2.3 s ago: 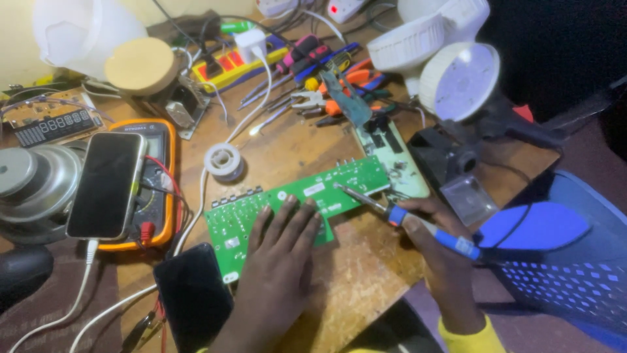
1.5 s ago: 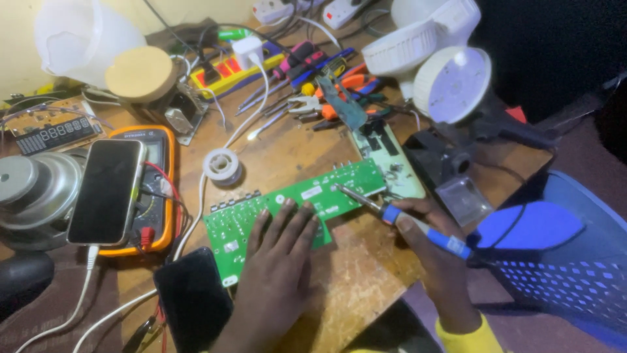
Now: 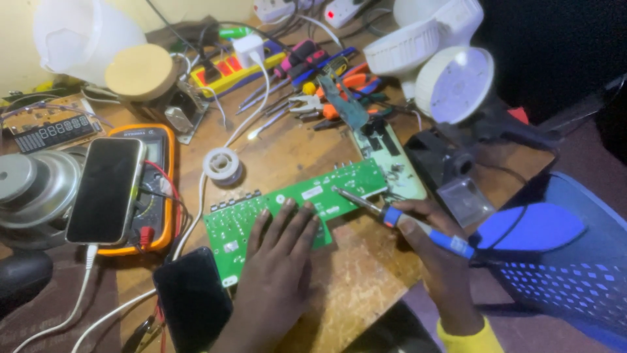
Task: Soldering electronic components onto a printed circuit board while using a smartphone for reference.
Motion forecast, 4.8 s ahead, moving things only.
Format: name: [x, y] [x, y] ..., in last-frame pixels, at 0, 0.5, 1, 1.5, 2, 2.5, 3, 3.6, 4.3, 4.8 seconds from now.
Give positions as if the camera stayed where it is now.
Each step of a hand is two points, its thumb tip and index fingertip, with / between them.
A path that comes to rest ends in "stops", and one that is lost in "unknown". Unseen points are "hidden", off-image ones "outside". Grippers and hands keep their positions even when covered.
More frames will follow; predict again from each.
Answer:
left hand: [312, 276]/[318, 219] [315, 279]/[318, 219] [312, 267]/[318, 217] [313, 273]/[318, 218] [314, 275]/[318, 219] [314, 280]/[319, 217] [315, 279]/[318, 218] [314, 280]/[318, 218] [315, 275]/[318, 217] [317, 292]/[318, 219]

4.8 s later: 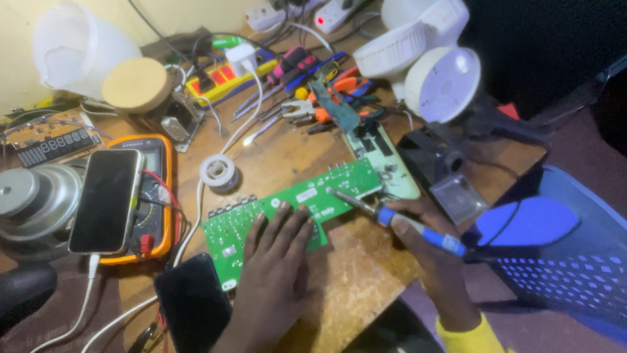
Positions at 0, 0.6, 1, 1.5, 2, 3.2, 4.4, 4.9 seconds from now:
blue soldering iron: [397, 221] [409, 236] [404, 242] [406, 241] [421, 236] [420, 233] [422, 227] [378, 249]
white solder wire spool: [218, 174] [218, 174] [218, 174] [218, 174] [218, 174] [218, 174] [205, 195] [351, 323]
left hand: [315, 293]/[313, 221] [311, 283]/[314, 230] [313, 283]/[314, 229] [311, 281]/[314, 229] [310, 273]/[314, 231] [308, 282]/[310, 225] [200, 195]/[202, 167] [357, 292]/[356, 293]
right hand: [398, 219]/[391, 207] [407, 233]/[400, 222] [405, 238]/[400, 230] [407, 238]/[402, 230] [427, 232]/[419, 223] [421, 230]/[414, 220] [436, 223]/[414, 209] [376, 292]/[378, 259]

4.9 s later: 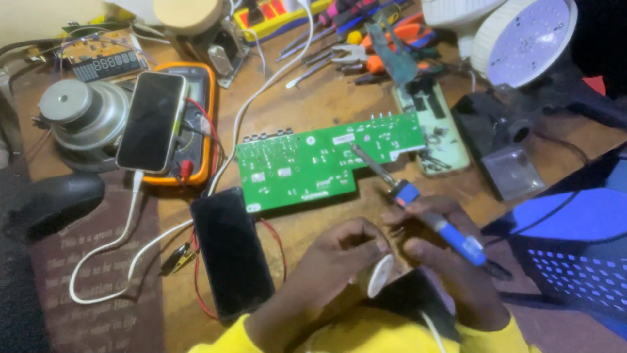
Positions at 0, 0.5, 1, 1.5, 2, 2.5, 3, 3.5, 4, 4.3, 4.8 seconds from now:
blue soldering iron: [418, 204] [432, 201] [429, 213] [423, 214] [425, 204] [424, 205] [422, 212] [422, 212] [417, 223] stops
white solder wire spool: [375, 274] [341, 253] [320, 194] [321, 196] [322, 196] [322, 196] [322, 197] [322, 199] [306, 189] stops
left hand: [386, 245]/[385, 247] [368, 230]/[362, 226] [324, 189]/[327, 190] [330, 188]/[333, 189] [329, 191]/[333, 191] [328, 188]/[330, 191] [330, 187]/[333, 190] [333, 190]/[333, 190] [316, 190]/[316, 186] stops
right hand: [409, 246]/[415, 215] [413, 221]/[418, 212] [435, 217]/[419, 197] [429, 219]/[413, 196] [430, 203]/[412, 188] [431, 207]/[412, 190] [423, 214]/[408, 197] [423, 216]/[410, 199] [414, 232]/[410, 209] [417, 231]/[413, 208] [417, 234]/[411, 215]

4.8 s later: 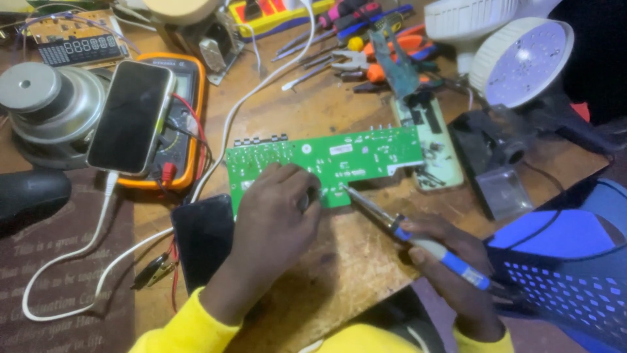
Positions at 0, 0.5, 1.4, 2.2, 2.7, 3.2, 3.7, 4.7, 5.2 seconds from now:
blue soldering iron: [415, 239] [416, 240] [418, 239] [417, 236] [419, 235] [425, 234] [438, 217] stops
right hand: [413, 251]/[408, 231] [414, 251]/[408, 230] [419, 249]/[414, 226] [417, 245]/[411, 224] [418, 242]/[415, 223] [425, 241]/[420, 218] [441, 225]/[432, 199] [445, 220]/[432, 204] [446, 214]/[433, 199]

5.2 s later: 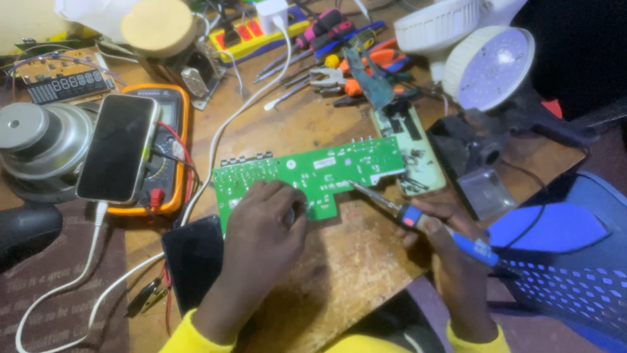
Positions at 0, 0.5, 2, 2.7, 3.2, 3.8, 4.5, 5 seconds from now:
blue soldering iron: [423, 223] [418, 227] [414, 235] [437, 231] [453, 221] [460, 198] [453, 203] [454, 207]
white solder wire spool: [290, 216] [291, 216] [290, 216] [276, 162] [267, 127] stops
green printed circuit board: [307, 180] [307, 180] [307, 180] [307, 180] [308, 179] [297, 194] stops
left hand: [301, 214]/[302, 210] [299, 215]/[300, 212] [300, 215]/[302, 212] [284, 123]/[289, 114] [327, 226]/[318, 160] [316, 239]/[326, 199] [311, 235]/[326, 204] [314, 237]/[329, 208]
right hand: [428, 219]/[414, 205] [423, 226]/[414, 212] [417, 240]/[413, 219] [441, 230]/[433, 214] [470, 226]/[443, 199] [470, 199]/[456, 180] [465, 202]/[451, 188] [467, 212]/[449, 196]

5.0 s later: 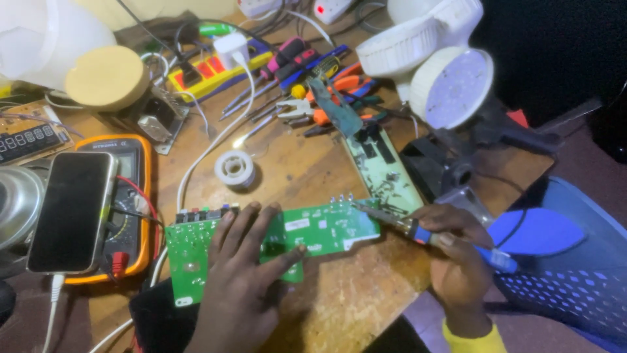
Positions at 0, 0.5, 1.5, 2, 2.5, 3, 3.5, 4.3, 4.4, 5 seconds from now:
blue soldering iron: [432, 238] [432, 232] [434, 233] [433, 230] [432, 230] [429, 231] [427, 229] [418, 232] stops
right hand: [445, 243]/[427, 227] [444, 233]/[426, 222] [442, 232]/[423, 216] [444, 225]/[424, 214] [439, 227]/[421, 217] [436, 226]/[418, 216] [434, 226]/[415, 216] [423, 229]/[407, 217] [419, 229]/[404, 218] [414, 231]/[404, 220]

